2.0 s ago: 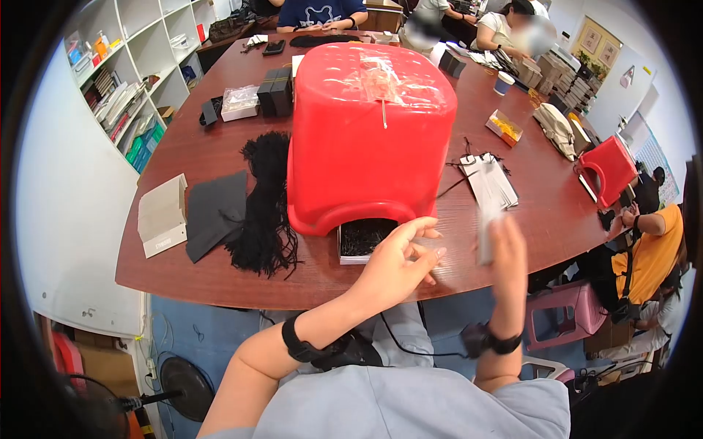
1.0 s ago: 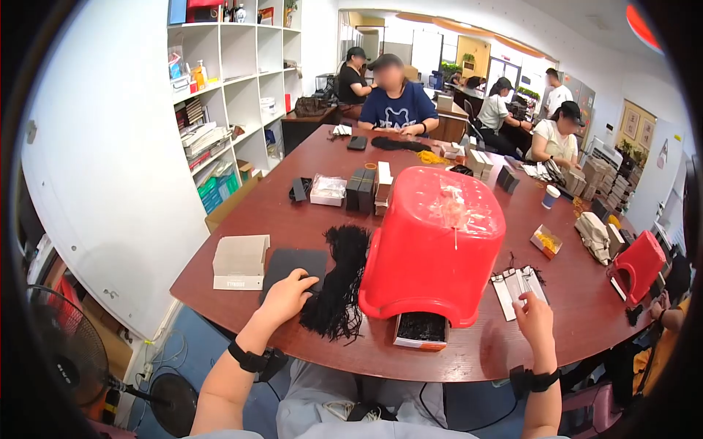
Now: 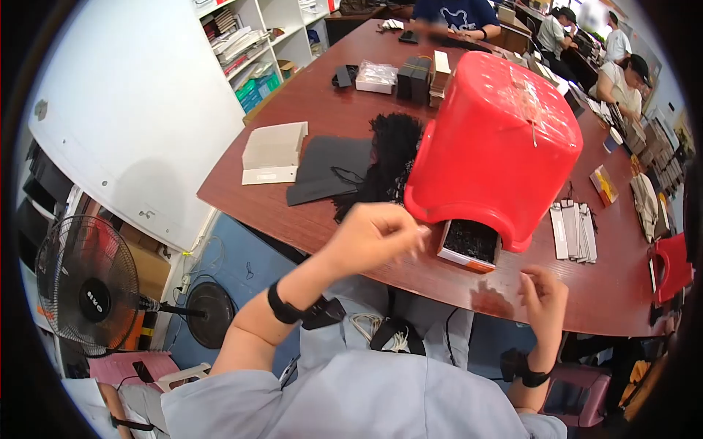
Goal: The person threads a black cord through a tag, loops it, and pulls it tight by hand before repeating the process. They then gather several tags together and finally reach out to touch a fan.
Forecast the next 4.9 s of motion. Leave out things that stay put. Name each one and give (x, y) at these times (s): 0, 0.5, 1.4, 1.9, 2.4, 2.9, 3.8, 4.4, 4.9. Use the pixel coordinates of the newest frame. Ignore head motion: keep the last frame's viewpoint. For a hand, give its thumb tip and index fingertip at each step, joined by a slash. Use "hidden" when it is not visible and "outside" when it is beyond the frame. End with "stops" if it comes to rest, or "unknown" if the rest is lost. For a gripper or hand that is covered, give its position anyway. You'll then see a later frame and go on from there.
black cord: hidden (483, 247) (443, 214) (440, 214) (449, 236) (457, 259) (469, 260) (487, 257) (486, 258)
left hand: (417, 235)/(412, 249) (467, 243)/(471, 238) (479, 244)/(482, 238) (478, 237)/(481, 230) (490, 301)/(493, 300) (450, 250)/(463, 260) (467, 227)/(477, 234) (474, 246)/(485, 257) (475, 251)/(484, 254)
right hand: (525, 277)/(525, 274) (484, 250)/(486, 245) (506, 236)/(509, 230) (500, 243)/(507, 233) (505, 242)/(466, 232) (479, 268)/(459, 283) (487, 297)/(496, 269) (469, 264)/(472, 254) (475, 262)/(478, 253)

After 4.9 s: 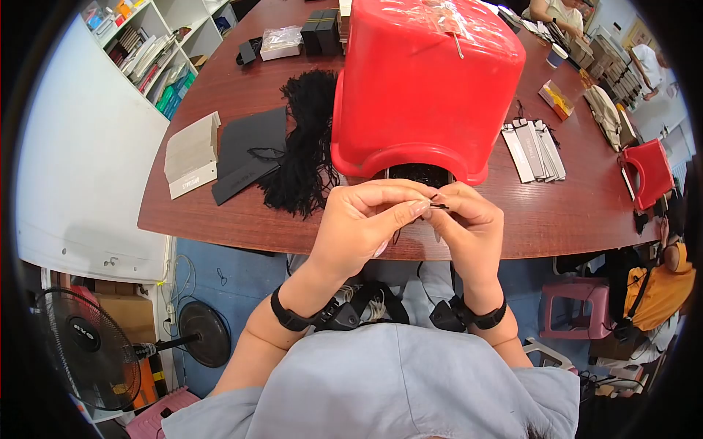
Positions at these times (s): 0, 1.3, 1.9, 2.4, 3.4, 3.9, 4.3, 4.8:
black cord: (433, 206) (412, 206) (425, 206) (448, 201) (439, 215) (444, 213) stops
left hand: (415, 202)/(428, 202) (396, 184)/(407, 178) (415, 194)/(426, 189) (431, 205)/(441, 198) (431, 209)/(440, 205) (430, 208)/(440, 203) (430, 202)/(444, 199) (426, 194)/(435, 194)
right hand: (421, 214)/(422, 202) (462, 215)/(465, 210) (439, 231)/(442, 234) (450, 205)/(440, 210) (454, 214)/(451, 199) (450, 213)/(453, 205) (447, 211)/(453, 202) (449, 202)/(449, 194)

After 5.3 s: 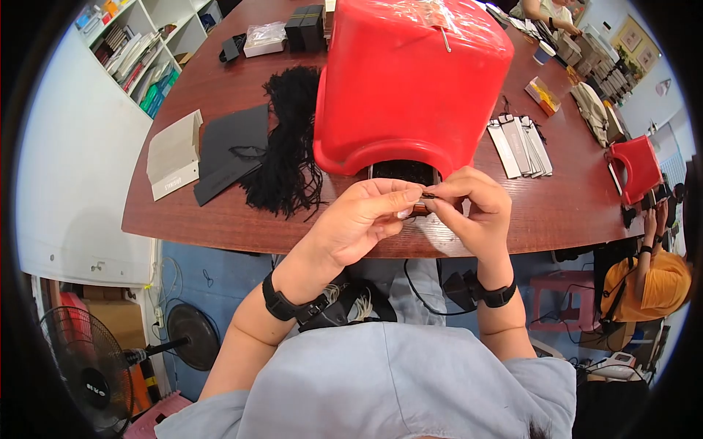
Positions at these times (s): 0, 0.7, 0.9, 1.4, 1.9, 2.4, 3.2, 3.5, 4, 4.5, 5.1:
black cord: (424, 201) (437, 186) (450, 165) (392, 190) (417, 179) (421, 192) (420, 206) (429, 216) (425, 193) (415, 200) (409, 202)
left hand: (410, 186)/(425, 190) (419, 191)/(428, 195) (423, 212)/(421, 172) (383, 195)/(385, 176) (384, 196)/(392, 176) (398, 192)/(401, 186) (421, 203)/(429, 197) (423, 209)/(429, 207) (423, 199)/(426, 190) (415, 206)/(417, 193) (415, 204)/(418, 195)
right hand: (431, 200)/(433, 192) (455, 176)/(455, 178) (473, 171)/(468, 171) (437, 178)/(437, 176) (453, 173)/(447, 182) (435, 185)/(435, 194) (439, 194)/(435, 191) (440, 189)/(429, 193) (443, 190)/(441, 179) (429, 202)/(439, 189) (445, 198)/(456, 173)

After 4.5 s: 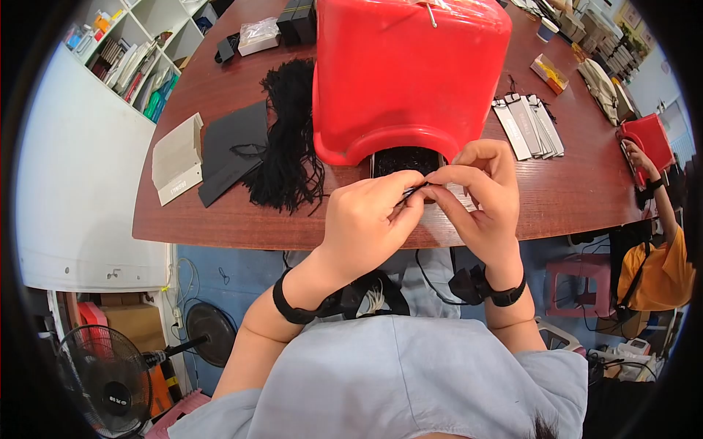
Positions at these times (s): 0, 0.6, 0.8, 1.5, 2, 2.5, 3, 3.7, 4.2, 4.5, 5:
black cord: (414, 190) (409, 192) (411, 194) (435, 186) (442, 194) (437, 185) (430, 182) (408, 194) (439, 181) (439, 184) (435, 186)
left hand: (416, 195)/(417, 181) (415, 193)/(418, 183) (419, 193)/(422, 183) (426, 185)/(436, 177) (426, 193)/(438, 186) (422, 192)/(428, 176) (422, 185)/(423, 164) (418, 192)/(416, 173) (403, 201)/(415, 172) (420, 194)/(425, 180) (406, 195)/(416, 183)
right hand: (430, 191)/(438, 176) (447, 185)/(457, 159) (435, 192)/(444, 167) (449, 190)/(451, 174) (465, 172)/(450, 168) (452, 184)/(446, 178) (440, 192)/(435, 181) (446, 186)/(441, 180) (459, 182)/(454, 176) (453, 185)/(449, 181) (460, 186)/(454, 183)

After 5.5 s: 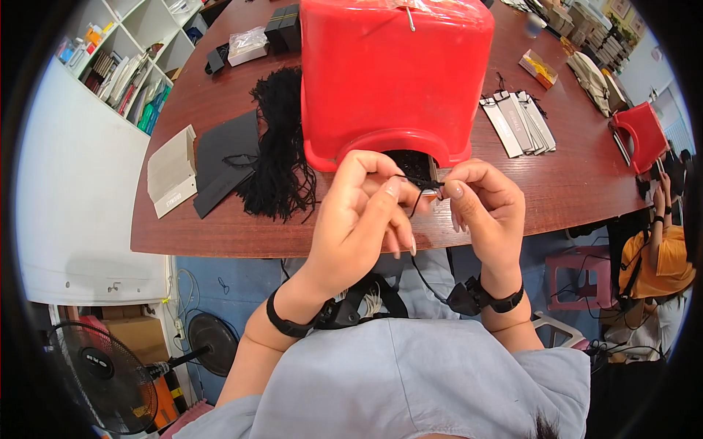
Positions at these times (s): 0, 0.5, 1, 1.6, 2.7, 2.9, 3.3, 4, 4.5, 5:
black cord: (421, 185) (423, 197) (427, 219) hidden (407, 229) (412, 233) (410, 232) (409, 232) (421, 224) (415, 226)
grey paper tag with punched hole: (176, 198) (176, 198) (176, 198) (176, 198) (226, 180) (227, 178) (218, 186) (205, 189) (146, 200) (206, 188)
black paper tag: hidden hidden hidden hidden hidden hidden hidden (226, 180) (140, 175) hidden
left hand: (389, 182)/(393, 167) (415, 205)/(419, 195) (386, 224)/(391, 215) (417, 249)/(415, 243) (219, 198)/(214, 172) (221, 194)/(216, 172) (210, 199)/(206, 183) (196, 205)/(195, 186) (149, 211)/(140, 202) (209, 212)/(200, 191)
right hand: (448, 190)/(444, 187) (425, 213)/(420, 179) (456, 228)/(456, 223) (404, 289)/(384, 204) (422, 211)/(415, 235) (425, 220)/(419, 240) (421, 218)/(416, 238) (420, 217)/(414, 237) (434, 217)/(426, 234) (428, 217)/(419, 235)

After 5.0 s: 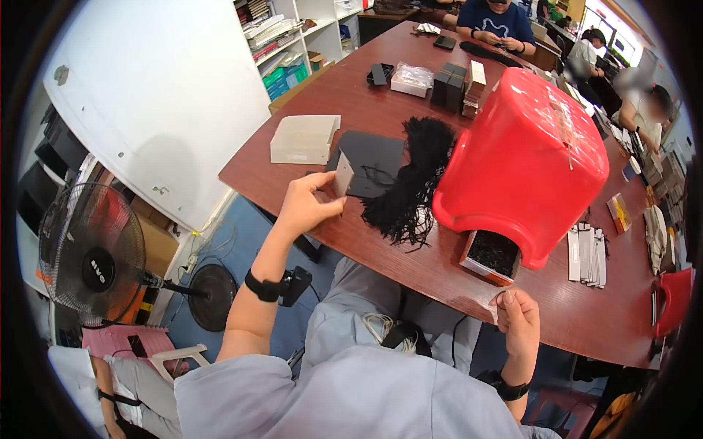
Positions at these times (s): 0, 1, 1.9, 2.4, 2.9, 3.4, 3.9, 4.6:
black cord: (497, 296) hidden (579, 205) (563, 177) (569, 183) (565, 208) (580, 229) (588, 247)
grey paper tag with punched hole: (343, 178) (534, 274) (557, 172) (545, 189) (545, 202) (535, 215) (521, 246) (518, 276)
left hand: (337, 198)/(338, 177) (519, 297)/(537, 244) (543, 199)/(545, 154) (540, 197)/(545, 183) (552, 206)/(559, 185) (520, 226)/(537, 211) (514, 256)/(532, 229) (515, 283)/(529, 260)
right hand: (509, 293)/(495, 304) (544, 276)/(557, 234) (599, 181)/(595, 166) (569, 190)/(570, 183) (583, 190)/(566, 190) (571, 173)/(563, 175) (654, 216)/(654, 204) (639, 235)/(644, 236)

